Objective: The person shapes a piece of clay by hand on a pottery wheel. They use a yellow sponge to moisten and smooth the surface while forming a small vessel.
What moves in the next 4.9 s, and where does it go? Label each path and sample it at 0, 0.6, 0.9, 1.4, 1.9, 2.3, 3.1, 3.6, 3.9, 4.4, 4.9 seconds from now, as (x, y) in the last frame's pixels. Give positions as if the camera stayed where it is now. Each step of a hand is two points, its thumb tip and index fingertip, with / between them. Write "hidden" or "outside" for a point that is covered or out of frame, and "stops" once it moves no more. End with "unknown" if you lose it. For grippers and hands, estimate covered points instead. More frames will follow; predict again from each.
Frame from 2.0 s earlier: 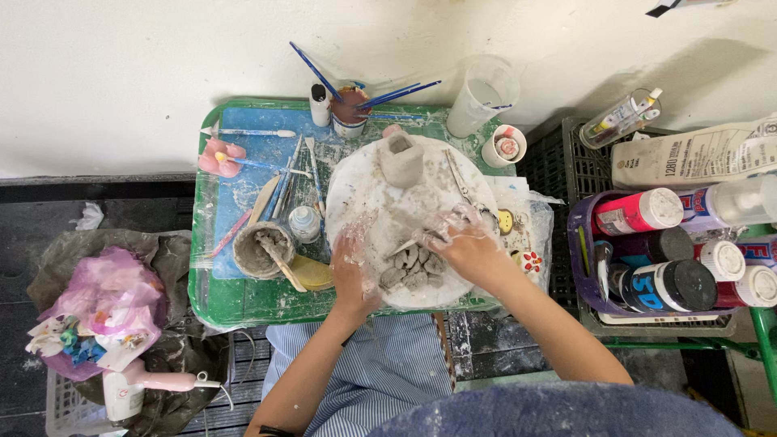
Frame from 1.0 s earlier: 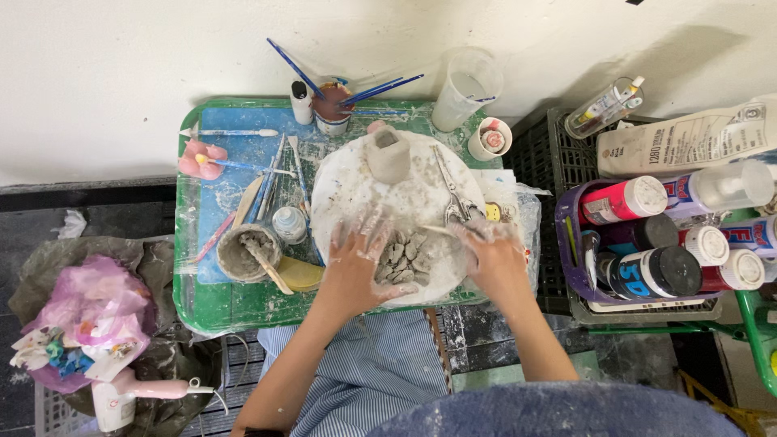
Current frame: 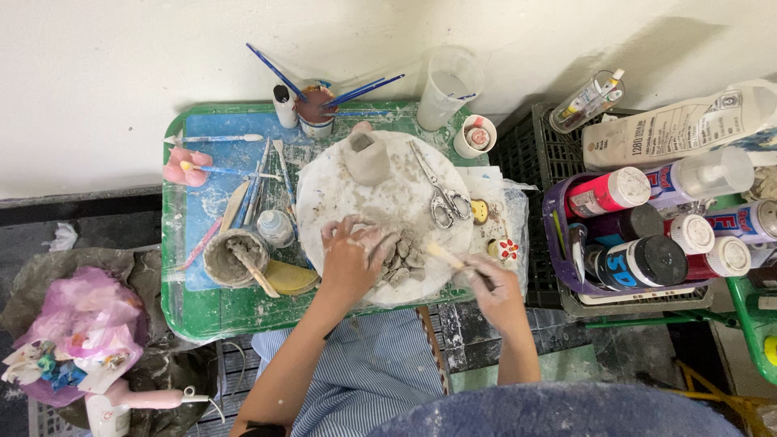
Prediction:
flat wooden modeling tool: (444, 255) (440, 189) (435, 166) (408, 198) stops
left hand: (391, 244)/(389, 231) (371, 251)/(372, 223) (378, 252)/(373, 222) (370, 247)/(372, 225) (368, 251)/(370, 228) (390, 261)/(388, 248) (392, 263)/(393, 248) (379, 252)/(377, 247) (391, 260)/(378, 259) (358, 278)/(346, 260) (360, 263)/(352, 240)
right hand: (466, 273)/(457, 262) (432, 216)/(451, 192) (434, 180)/(445, 168) (432, 220)/(437, 206) (435, 234)/(426, 210) (417, 232)/(414, 230) (417, 231)/(427, 243) (418, 230)/(426, 235) (413, 230)/(434, 242) (413, 247)/(409, 225) (402, 210)/(398, 182)

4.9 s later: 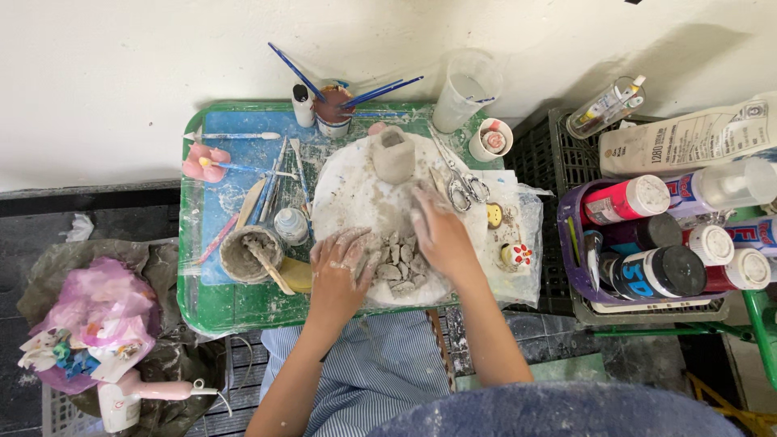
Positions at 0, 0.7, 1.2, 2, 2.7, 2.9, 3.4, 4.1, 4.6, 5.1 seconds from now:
small gray clay vessel: (393, 155) (393, 155) (363, 165) (348, 178) (351, 176) (356, 175) (370, 164) (369, 163) stops
left hand: (371, 265)/(364, 241) (382, 215)/(346, 166) (381, 195)/(332, 149) (369, 211)/(319, 172) (362, 215)/(321, 175) (369, 215)/(328, 168) (383, 197)/(337, 142) (378, 197)/(336, 140) (375, 200)/(333, 145) (372, 203)/(330, 144)
right hand: (415, 214)/(411, 186) (406, 207)/(403, 190) (393, 215)/(390, 177) (389, 219)/(385, 200) (389, 194)/(389, 184) (403, 183)/(401, 170) (402, 202)/(396, 181) (388, 220)/(389, 186) (389, 196)/(399, 141) (397, 187)/(402, 147)

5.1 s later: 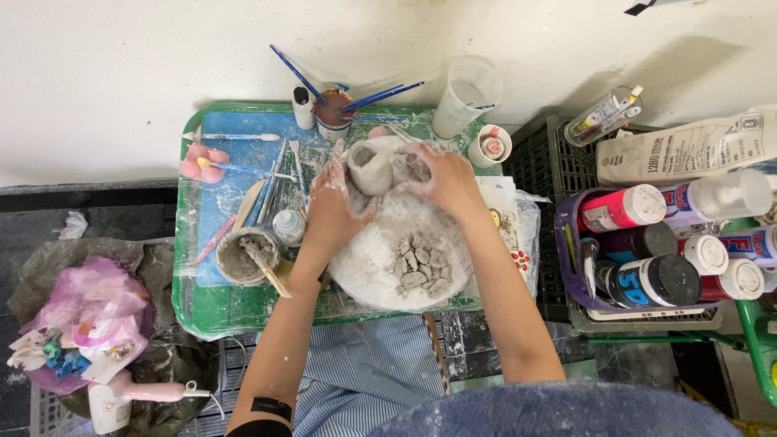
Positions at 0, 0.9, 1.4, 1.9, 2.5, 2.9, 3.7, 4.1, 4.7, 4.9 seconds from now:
small gray clay vessel: (369, 168) (369, 170) (368, 173) (355, 192) (358, 242) (375, 256) (378, 264) (374, 264) (378, 266) (380, 266)
left hand: (375, 207)/(334, 146) (375, 206)/(335, 148) (374, 211)/(338, 161) (375, 229)/(323, 191) (374, 303)/(319, 254) (385, 276)/(356, 237) (392, 273)/(365, 242) (389, 271)/(359, 247) (393, 273)/(361, 246) (397, 276)/(360, 248)
right hand: (401, 191)/(406, 151) (404, 200)/(396, 188) (398, 218)/(395, 193) (394, 221)/(404, 179) (414, 246)/(410, 230) (379, 257)/(384, 227) (378, 267)/(399, 224) (364, 256)/(388, 228) (366, 257)/(395, 224) (375, 258)/(397, 224)

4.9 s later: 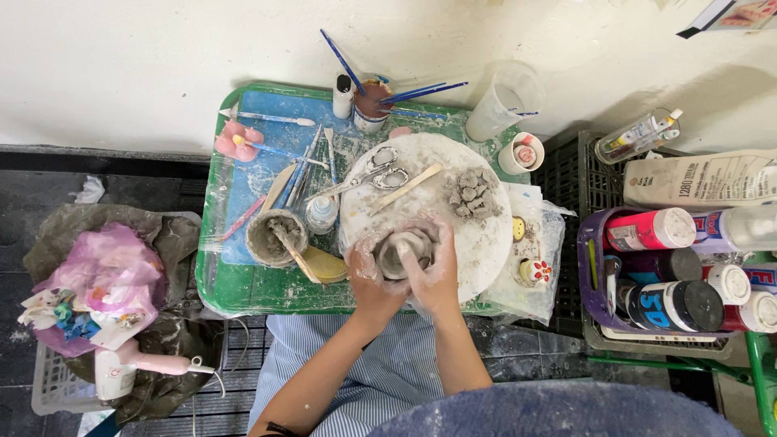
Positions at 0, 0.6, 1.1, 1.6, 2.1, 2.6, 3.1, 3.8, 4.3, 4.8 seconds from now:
small gray clay vessel: (402, 255) (396, 251) (430, 269) (423, 265) (430, 263) (429, 260) (429, 260) (424, 268) stops
left hand: (418, 267)/(385, 234) (407, 285)/(389, 238) (410, 277)/(411, 249) (408, 267)/(408, 246) (414, 269)/(408, 246) (407, 270)/(410, 245) (400, 265)/(408, 243) (412, 271)/(415, 244) (412, 273)/(412, 241) (402, 265)/(413, 243)
right hand: (399, 245)/(423, 215) (426, 246)/(426, 229) (458, 260)/(455, 247) (438, 265)/(441, 246) (428, 257)/(443, 231) (417, 257)/(444, 228) (415, 255)/(452, 218) (433, 267)/(437, 243) (445, 263)/(443, 241) (430, 263)/(438, 228)

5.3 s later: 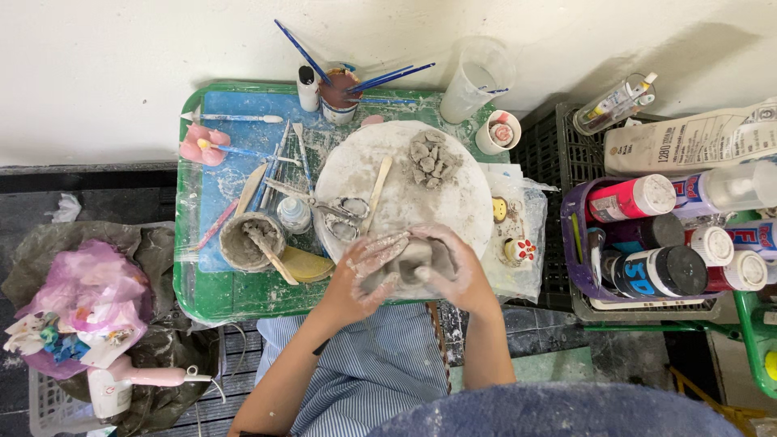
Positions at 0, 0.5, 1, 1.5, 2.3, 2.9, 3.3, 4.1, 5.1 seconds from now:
small gray clay vessel: (414, 260) (415, 259) (404, 256) (405, 261) (411, 261) (462, 223) stops
small clear spray bottle: (294, 215) (294, 215) (294, 215) (294, 215) (277, 179) (240, 141) (215, 161) stops
left hand: (395, 281)/(395, 247) (367, 256)/(368, 227) (362, 233)/(372, 204) (363, 257)/(366, 231) (290, 173)/(235, 145) (264, 155)/(220, 124) (238, 177)/(190, 125) (241, 210)/(175, 159) (333, 278)/(303, 252)
right hand: (416, 270)/(417, 234) (469, 226)/(465, 220) (413, 272)/(408, 227) (416, 272)/(407, 230) (411, 258)/(418, 219) (462, 234)/(458, 228) (487, 216)/(479, 214) (539, 217)/(535, 210) (377, 276)/(376, 262)

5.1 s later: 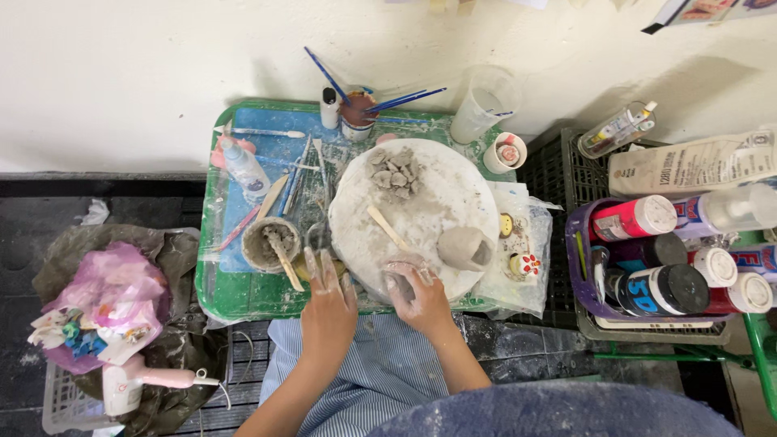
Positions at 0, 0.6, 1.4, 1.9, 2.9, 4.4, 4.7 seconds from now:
yellow sponge: (305, 267) (305, 267) (305, 267) (305, 267) (323, 217) (434, 201) (527, 72)
left hand: (348, 280)/(322, 254) (366, 273)/(356, 249) (360, 242)/(352, 232) (320, 227)/(310, 200) (304, 219)/(305, 212) (400, 202)/(402, 185) (368, 240)/(355, 206)
right hand: (391, 281)/(391, 267) (489, 179)/(482, 163) (468, 156)/(460, 146) (500, 157)/(496, 139) (431, 225)/(433, 209) (439, 205)/(437, 188) (536, 71)/(530, 59)

